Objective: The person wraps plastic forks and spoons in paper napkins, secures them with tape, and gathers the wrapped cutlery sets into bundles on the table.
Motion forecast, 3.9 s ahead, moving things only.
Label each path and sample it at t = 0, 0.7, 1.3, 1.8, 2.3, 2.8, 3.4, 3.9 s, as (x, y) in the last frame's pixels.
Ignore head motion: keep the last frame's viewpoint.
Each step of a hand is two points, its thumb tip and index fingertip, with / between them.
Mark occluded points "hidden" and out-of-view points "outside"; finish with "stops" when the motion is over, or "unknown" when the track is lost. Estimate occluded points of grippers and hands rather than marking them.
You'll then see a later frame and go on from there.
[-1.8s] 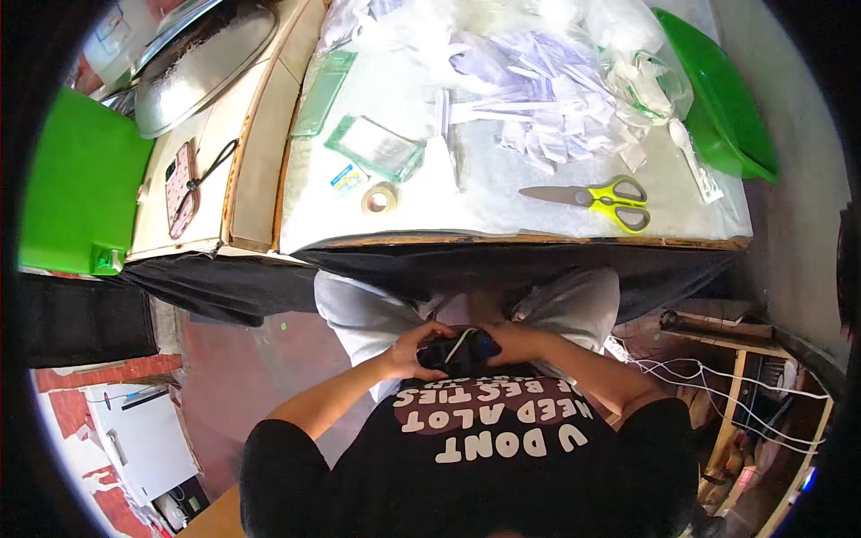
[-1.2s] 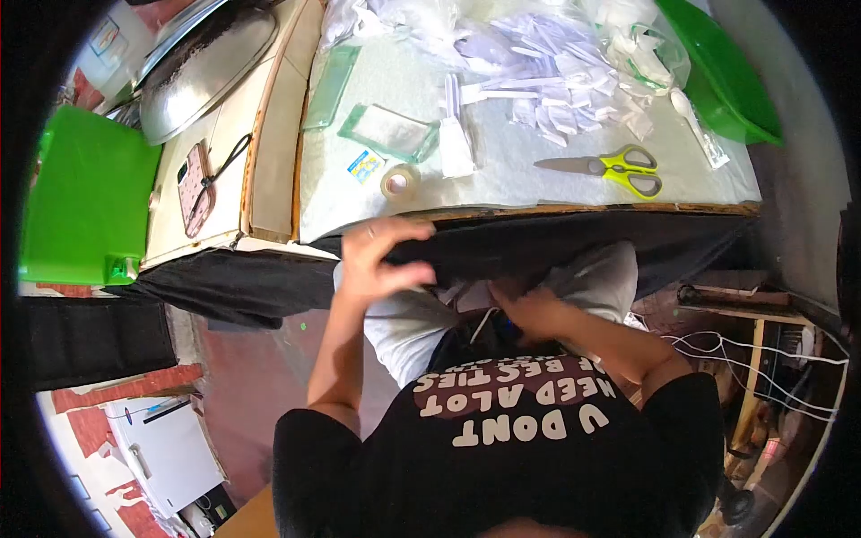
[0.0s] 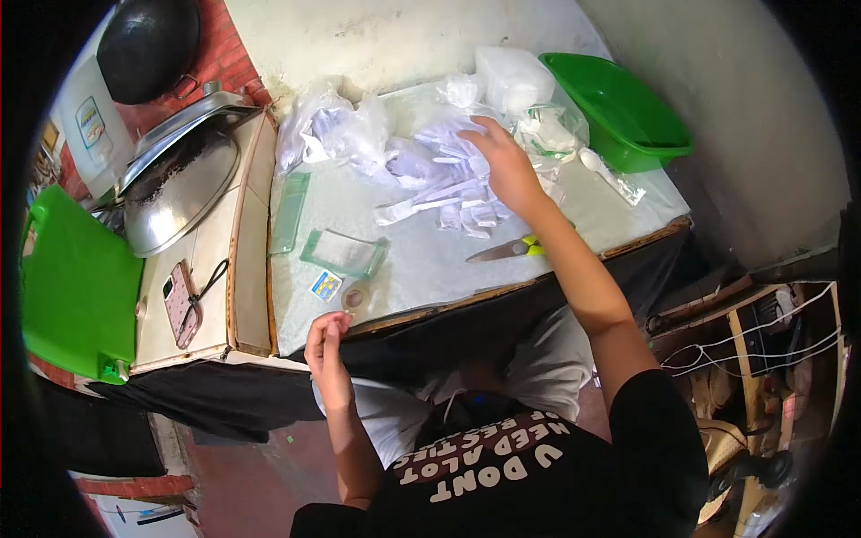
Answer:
white paper napkin: hidden hidden hidden hidden hidden hidden (506, 193) (409, 288)
left hand: (330, 323)/(341, 316) (324, 318)/(336, 312) (318, 319)/(330, 315) (316, 324)/(327, 317) (335, 333)/(345, 326) (317, 321)/(325, 313) (357, 317)/(370, 305) (408, 301)/(382, 273)
right hand: (498, 163)/(467, 137) (484, 159)/(478, 141) (553, 137)/(547, 128) (550, 139)/(554, 136) (557, 127)/(560, 127) (550, 121)/(553, 122) (542, 185)/(523, 187) (461, 265)/(447, 247)

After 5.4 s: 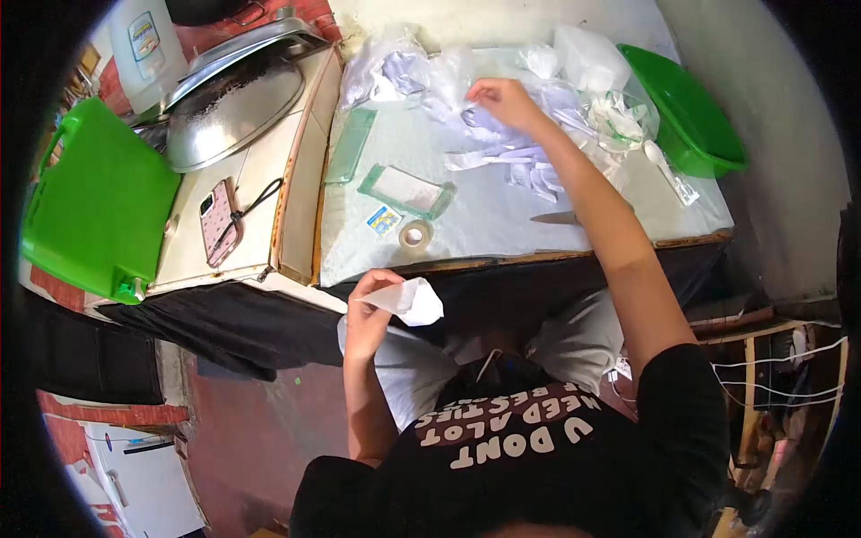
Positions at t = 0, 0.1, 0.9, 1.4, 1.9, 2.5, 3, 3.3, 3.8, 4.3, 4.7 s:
white paper napkin: (410, 301) (409, 305) (366, 286) (373, 286) (373, 290) (397, 298) (440, 299) (467, 283) (465, 326) (476, 330) (481, 325)
white plastic spoon: hidden hidden hidden hidden hidden hidden (657, 180) (626, 223) (568, 248) (497, 300) (517, 287)
left hand: (397, 297)/(401, 283) (401, 298)/(401, 285) (376, 300)/(377, 288) (381, 299)/(383, 286) (381, 302)/(383, 288) (392, 304)/(391, 288) (435, 283)/(438, 279) (462, 277)/(464, 271) (469, 309)/(469, 299) (476, 318)/(483, 302) (484, 315)/(485, 302)
right hand: (479, 101)/(473, 98) (466, 117)/(463, 116) (464, 119)/(466, 113) (478, 123)/(489, 122) (467, 111)/(467, 110) (527, 122)/(520, 124) (661, 202)/(656, 191) (630, 230)/(623, 205) (575, 260)/(563, 270) (513, 301)/(520, 303) (537, 295)/(531, 302)

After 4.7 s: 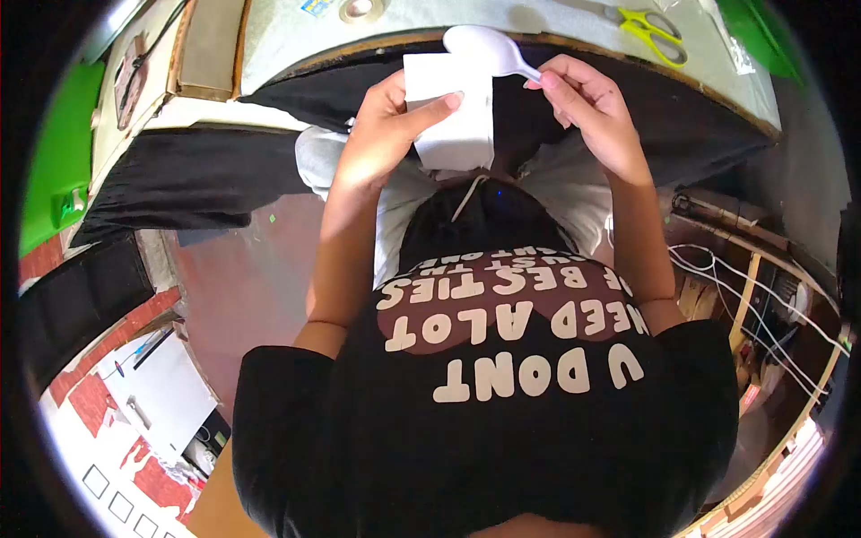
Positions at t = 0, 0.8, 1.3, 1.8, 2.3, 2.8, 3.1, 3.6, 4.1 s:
white paper napkin: (452, 114) (465, 85) (464, 76) (466, 76) (464, 70) (458, 67) (427, 73) (386, 88) (367, 92)
white plastic spoon: (511, 63) (508, 78) (511, 62) (514, 57) (510, 43) (507, 47) (493, 42) (450, 41) (432, 43)
left hand: (458, 99)/(460, 83) (469, 104)/(477, 72) (459, 59)/(470, 37) (466, 87)/(477, 60) (444, 38)/(469, 36) (444, 49)/(457, 52) (413, 51)/(425, 48) (365, 61)/(382, 60) (344, 68)/(364, 66)
right hand: (543, 78)/(533, 88) (527, 82)/(517, 69) (522, 69)/(494, 42) (536, 64)/(495, 36) (528, 67)/(482, 53) (520, 67)/(474, 51) (560, 5)/outside outside outside

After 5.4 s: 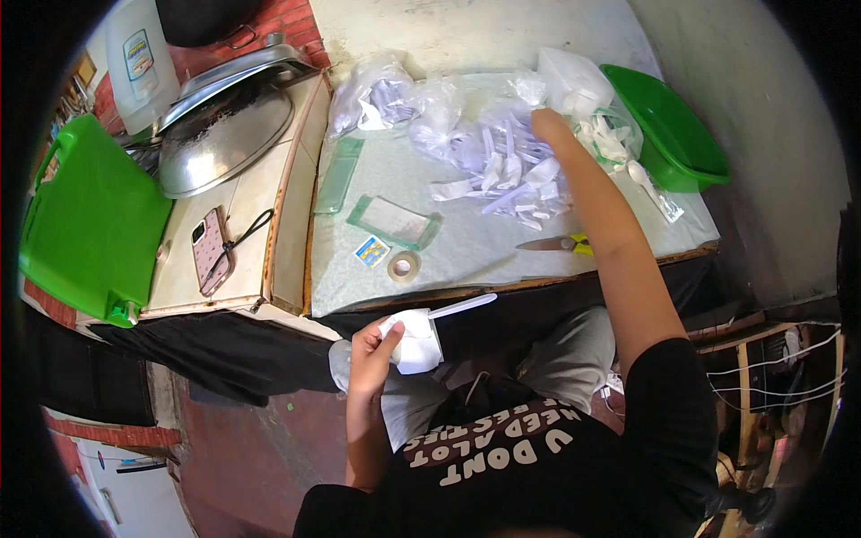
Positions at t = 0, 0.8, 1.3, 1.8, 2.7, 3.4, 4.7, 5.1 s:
white paper napkin: (414, 340) (420, 317) (462, 278) (498, 277) (502, 278) (490, 264) (353, 288) (354, 296)
white plastic spoon: (452, 308) (464, 289) (507, 252) (539, 251) (542, 252) (529, 255) (405, 304) (407, 318)
white plastic fork: hidden (552, 111) (630, 206) (527, 258) (528, 263) (525, 270) (403, 306) (404, 319)
left hand: (401, 324)/(410, 322) (405, 304)/(415, 300) (452, 258)/(461, 256) (494, 252)/(498, 245) (493, 264)/(501, 262) (481, 276)/(490, 270) (354, 291)/(355, 273) (357, 300)/(360, 281)
right hand: (535, 125)/(535, 125) (547, 111)/(545, 108) (624, 239)/(613, 237) (563, 261)/(559, 242) (550, 272)/(541, 257) (535, 275)/(520, 253) (391, 226)/(380, 211) (388, 210)/(381, 209)

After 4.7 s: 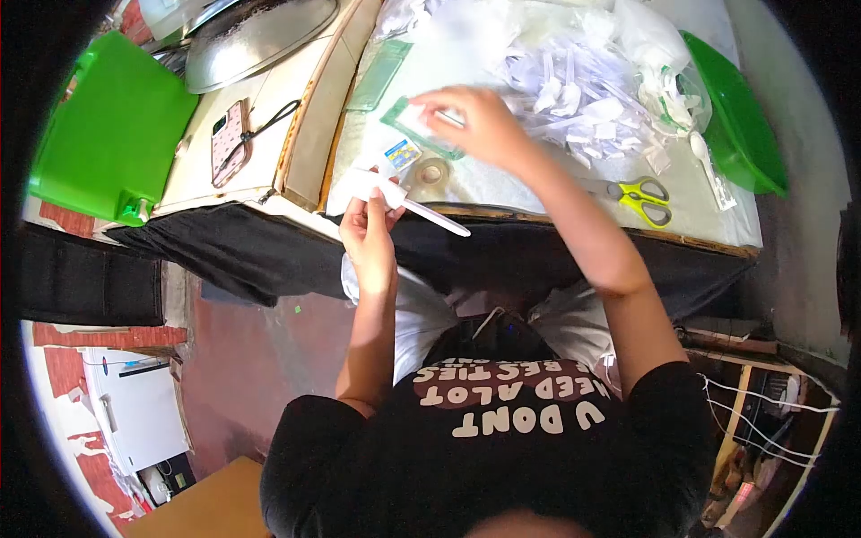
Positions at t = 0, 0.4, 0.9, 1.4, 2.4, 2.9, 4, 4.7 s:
white paper napkin: (373, 187) (373, 196) (397, 181) (428, 130) (474, 135) (530, 189) (500, 190) (494, 193)
white plastic spoon: (428, 214) (426, 229) (444, 226) (459, 186) (486, 212) (538, 270) (513, 261) (510, 264)
white plastic fork: (425, 215) (424, 230) (440, 228) (451, 191) (478, 214) (530, 271) (505, 266) (502, 268)
clear plastic sleeve: hidden hidden (425, 122) (462, 101) (574, 238) (556, 210) (540, 194) (537, 189)
left hand: (374, 191)/(378, 172) (375, 201)/(382, 181) (397, 180)/(405, 163) (427, 133)/(436, 112) (473, 134)/(497, 130) (530, 188)/(555, 192) (497, 189)/(521, 189) (496, 194)/(515, 190)
right hand: (426, 125)/(417, 108) (427, 114)/(420, 112) (429, 121)/(429, 118) (473, 129)/(475, 90) (587, 201)/(580, 200) (551, 200)/(552, 200) (547, 189)/(549, 196) (542, 182)/(541, 183)

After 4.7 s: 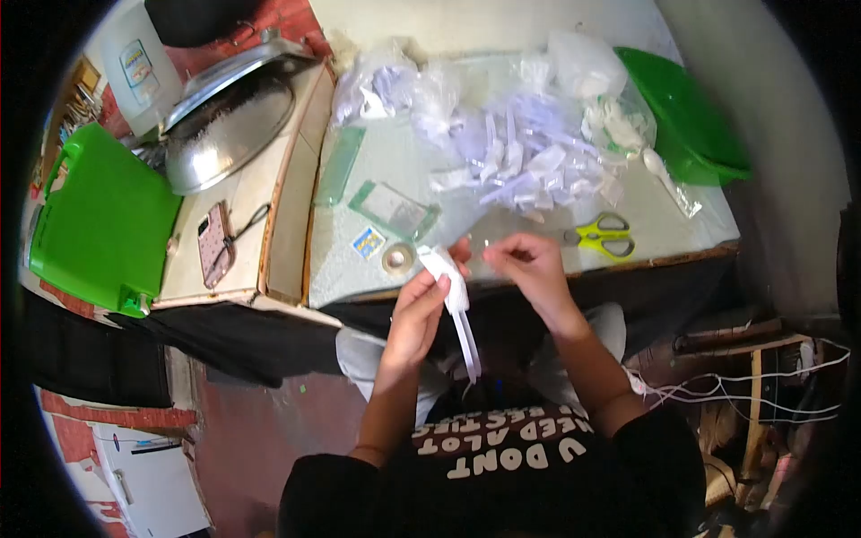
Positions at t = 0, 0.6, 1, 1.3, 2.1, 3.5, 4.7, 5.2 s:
white paper napkin: (444, 276) (473, 292) (484, 297) (481, 300) (471, 262) (530, 192) (487, 238) (486, 244)
white plastic spoon: (468, 336) (477, 346) (485, 346) (481, 348) (490, 317) (496, 239) hidden hidden
white plastic fork: (461, 342) (477, 349) (484, 350) (481, 352) (490, 319) (494, 243) hidden hidden
clear plastic sleeve: (484, 262) (483, 262) (495, 257) (500, 273) (491, 283) (477, 299) (481, 307) (480, 296)
left hand: (444, 277)/(464, 268) (478, 296)/(492, 292) (489, 301)/(500, 296) (488, 304)/(499, 298) (479, 272)/(487, 259) (481, 273)/(475, 247) (479, 262)/(490, 260) (481, 258)/(489, 246)
right hand: (489, 253)/(490, 253) (490, 251)/(488, 243) (502, 236)/(505, 230) (494, 246)/(495, 232) (482, 291)/(483, 276) (520, 211)/(513, 190) (490, 258)/(496, 244) (498, 251)/(510, 242)

